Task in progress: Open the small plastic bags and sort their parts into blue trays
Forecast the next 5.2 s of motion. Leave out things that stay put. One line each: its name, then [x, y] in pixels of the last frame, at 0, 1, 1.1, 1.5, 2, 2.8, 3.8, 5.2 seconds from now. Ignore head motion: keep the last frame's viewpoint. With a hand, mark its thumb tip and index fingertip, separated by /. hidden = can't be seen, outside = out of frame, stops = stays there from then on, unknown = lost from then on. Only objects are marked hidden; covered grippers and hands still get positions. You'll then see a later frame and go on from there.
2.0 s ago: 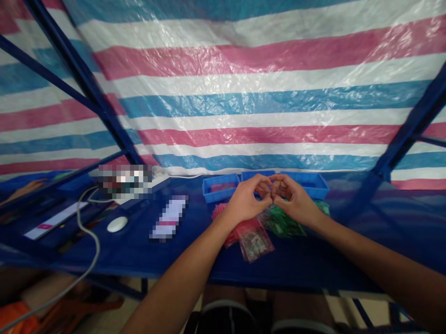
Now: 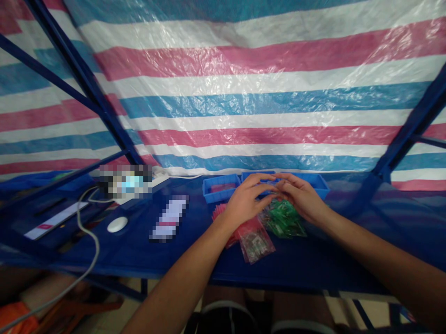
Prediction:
left hand: [275, 197]/[280, 192] [272, 193]/[274, 174] [272, 194]/[278, 178] [269, 188]/[273, 183] [277, 200]/[279, 180] [269, 187]/[270, 178] [268, 191]/[271, 174] [277, 217]/[276, 205]
right hand: [279, 186]/[274, 178] [280, 179]/[280, 186] [277, 183]/[280, 190] [279, 181]/[277, 180] [278, 184]/[276, 181] [273, 189]/[271, 191] [274, 189]/[275, 189] [273, 186]/[268, 179]

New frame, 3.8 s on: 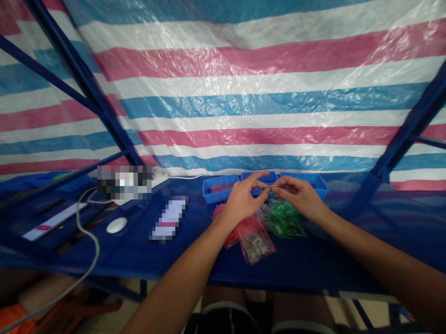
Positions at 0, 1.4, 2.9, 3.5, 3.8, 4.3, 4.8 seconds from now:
small clear plastic bag: hidden hidden hidden [264, 200] [265, 189] [270, 189] [271, 189]
left hand: [267, 192]/[271, 175] [277, 217]/[276, 205] [273, 217]/[276, 208] [268, 200]/[275, 197] [267, 187]/[268, 182] [272, 196]/[274, 185] [268, 196]/[270, 181]
right hand: [274, 190]/[275, 190] [272, 187]/[268, 179] [277, 187]/[273, 181] [278, 187]/[274, 181] [269, 200]/[266, 185] [273, 191]/[273, 189] [273, 191]/[273, 186]

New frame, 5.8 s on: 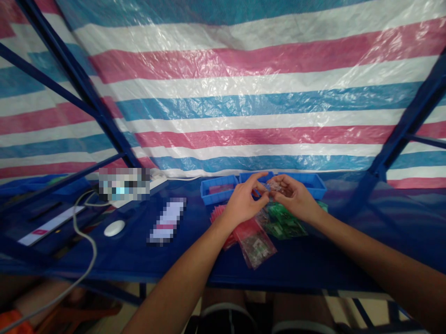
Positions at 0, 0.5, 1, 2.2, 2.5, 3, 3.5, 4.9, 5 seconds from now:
left hand: [266, 196]/[270, 175] [271, 198]/[280, 191] [272, 200]/[275, 195] [268, 197]/[276, 182] [267, 191]/[270, 187] [268, 189]/[268, 175] [268, 193]/[274, 187] [271, 214]/[273, 204] [269, 213]/[273, 204]
right hand: [270, 194]/[271, 185] [274, 195]/[272, 186] [271, 187]/[270, 187] [276, 185]/[271, 174] [274, 185]/[267, 182] [272, 187]/[271, 192] [275, 181]/[285, 197] [284, 172]/[275, 161] [272, 185]/[264, 170]

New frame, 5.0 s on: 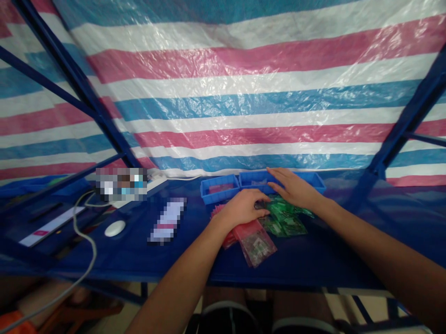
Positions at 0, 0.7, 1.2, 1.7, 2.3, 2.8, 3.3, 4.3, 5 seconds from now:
small clear plastic bag: [262, 205] [267, 189] stops
left hand: [269, 212]/[272, 203] [266, 193]/[268, 180] [270, 197]/[273, 183] [265, 200]/[271, 181] [264, 199]/[269, 183] [266, 191]/[265, 177] [267, 193]/[268, 181] [265, 189]/[267, 184] [264, 191]/[268, 187]
right hand: [271, 184]/[264, 169] [269, 193]/[266, 187] [272, 197]/[268, 189] [267, 198]/[266, 188] [266, 196]/[266, 190] [267, 195]/[266, 186] [268, 195]/[267, 186] [273, 186]/[268, 188] [270, 190]/[268, 190]

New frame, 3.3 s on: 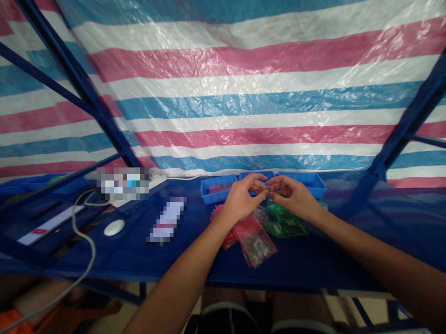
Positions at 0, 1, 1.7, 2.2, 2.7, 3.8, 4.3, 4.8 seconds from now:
small green plastic bag: hidden hidden hidden hidden hidden [272, 197] [276, 191] [269, 185]
left hand: [268, 193]/[268, 181] [266, 189]/[267, 184] [265, 192]/[268, 188] [262, 193]/[266, 188] [269, 189]/[269, 179] [265, 199]/[270, 197] [272, 195]/[270, 179] [272, 196]/[270, 175]
right hand: [269, 195]/[268, 186] [273, 186]/[269, 188] [270, 191]/[269, 191] [269, 193]/[268, 192] [276, 184]/[279, 183] [273, 195]/[269, 187] [270, 192]/[273, 188] [272, 189]/[272, 179]

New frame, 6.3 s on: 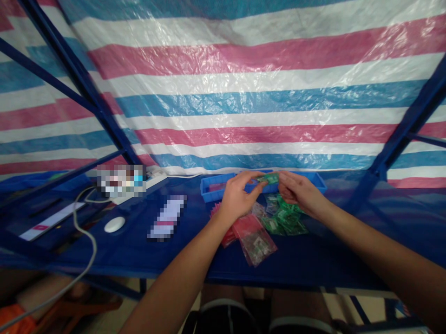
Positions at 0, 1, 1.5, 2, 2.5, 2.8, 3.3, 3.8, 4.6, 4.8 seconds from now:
small green plastic bag: [269, 179] [276, 180] [288, 182] hidden hidden hidden hidden hidden hidden hidden
small clear plastic bag: hidden hidden [264, 208] [265, 198] [265, 193] [265, 190] [266, 191] [268, 189] stops
left hand: [267, 185]/[266, 177] [271, 190]/[265, 169] [276, 219]/[277, 206] [262, 201]/[270, 195] [267, 192]/[268, 184] [271, 193]/[268, 180] [265, 197]/[267, 186] [268, 192]/[268, 180] [273, 197]/[279, 192] [271, 191]/[274, 187]
right hand: [279, 178]/[274, 182] [279, 181]/[276, 182] [291, 183]/[290, 181] [270, 198]/[265, 193] [270, 196]/[270, 196] [272, 190]/[271, 186] [269, 196]/[267, 193] [271, 192]/[270, 188] [276, 189]/[271, 183] [276, 184]/[270, 185]

